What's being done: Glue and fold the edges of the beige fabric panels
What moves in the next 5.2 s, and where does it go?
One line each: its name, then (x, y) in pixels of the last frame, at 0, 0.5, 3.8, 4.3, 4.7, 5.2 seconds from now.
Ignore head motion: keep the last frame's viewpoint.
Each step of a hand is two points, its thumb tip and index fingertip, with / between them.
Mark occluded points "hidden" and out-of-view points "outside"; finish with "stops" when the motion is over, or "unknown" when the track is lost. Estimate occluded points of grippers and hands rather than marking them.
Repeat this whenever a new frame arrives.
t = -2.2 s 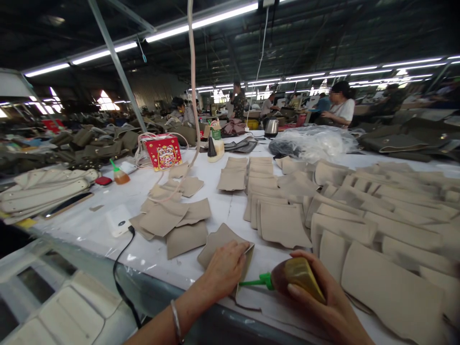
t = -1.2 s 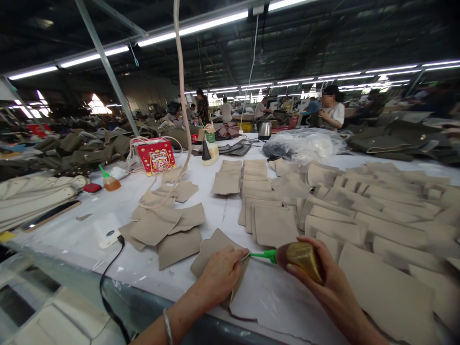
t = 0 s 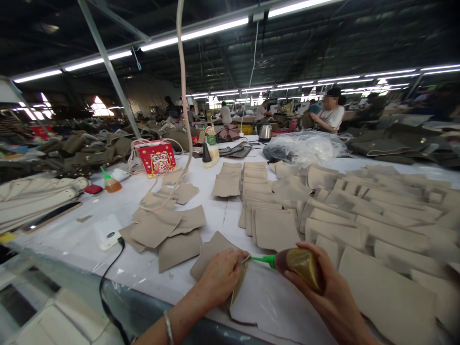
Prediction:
amber glue bottle with green nozzle: (295, 265) (293, 274) hidden hidden hidden (336, 299)
beige fabric panel: (218, 259) (218, 260) (219, 198) stops
beige fabric panel: (185, 193) (185, 193) (186, 190) (191, 200) (201, 269) (204, 272)
left hand: (237, 265)/(250, 257) (237, 264)/(249, 255) (196, 192)/(192, 191) (196, 205)/(203, 202) (226, 286)/(228, 265) (212, 304)/(219, 286)

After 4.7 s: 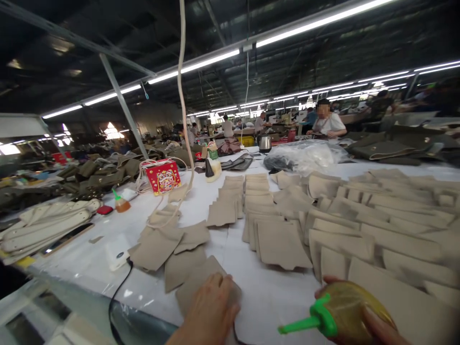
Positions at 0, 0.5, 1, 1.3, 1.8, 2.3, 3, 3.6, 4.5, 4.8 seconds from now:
amber glue bottle with green nozzle: hidden (340, 315) (328, 286) (303, 281) (286, 286) (290, 278) (289, 298) (287, 315) (291, 277) (292, 280)
beige fabric panel: (205, 287) (208, 290) (221, 278) (217, 282) stops
left hand: (230, 305)/(232, 282) (217, 325)/(224, 306) (228, 279)/(237, 274) (237, 287)/(246, 275) (236, 286)/(247, 280) (237, 287)/(248, 279) (235, 286)/(246, 272) (236, 286)/(245, 273) (236, 285)/(248, 275) (235, 284)/(248, 275)

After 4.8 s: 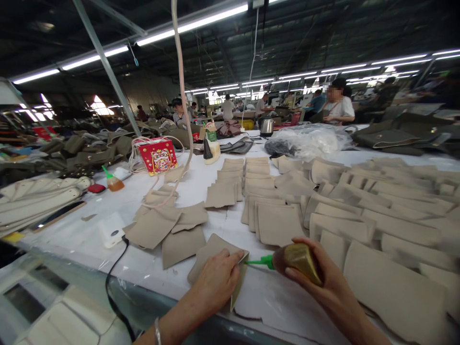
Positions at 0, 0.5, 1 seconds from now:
amber glue bottle with green nozzle: (295, 262) (294, 265) (290, 300)
right hand: (289, 265)/(294, 243) (290, 268)/(295, 247) (289, 296)/(289, 268)

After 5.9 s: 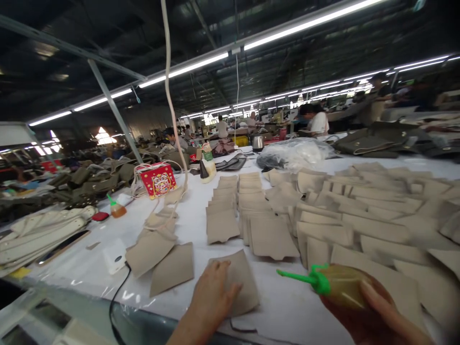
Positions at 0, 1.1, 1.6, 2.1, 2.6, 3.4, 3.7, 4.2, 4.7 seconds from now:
amber glue bottle with green nozzle: (348, 290) (350, 286) (298, 275) (267, 261) (269, 257) (272, 255) (272, 257) (275, 263) (275, 287)
beige fabric panel: (236, 281) (213, 275) stops
left hand: (234, 282)/(231, 265) (233, 292)/(236, 277) (230, 279)/(238, 265) (228, 277)/(240, 262) (229, 278)/(241, 263) (230, 277)/(241, 264) (229, 278)/(241, 266) (228, 276)/(239, 264) (228, 277)/(237, 264)
right hand: (359, 284)/(343, 270) (355, 283)/(344, 263) (291, 276)/(298, 252) (261, 264)/(264, 242) (261, 258)/(266, 239) (267, 256)/(273, 240) (266, 258)/(274, 242) (268, 265)/(275, 249) (269, 283)/(273, 263)

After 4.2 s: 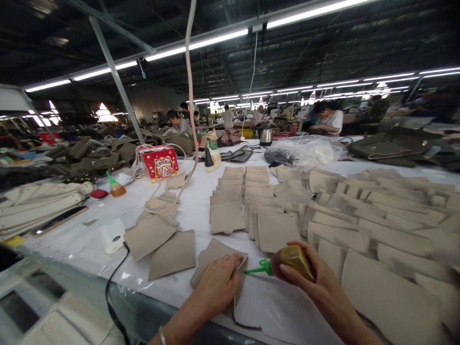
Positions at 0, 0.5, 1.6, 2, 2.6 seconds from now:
amber glue bottle with green nozzle: (290, 264) (290, 290) (293, 286) (292, 286) (288, 276)
right hand: (284, 265)/(290, 248) (285, 285)/(287, 263) (288, 284)/(291, 261) (287, 285)/(291, 260) (282, 277)/(286, 256)

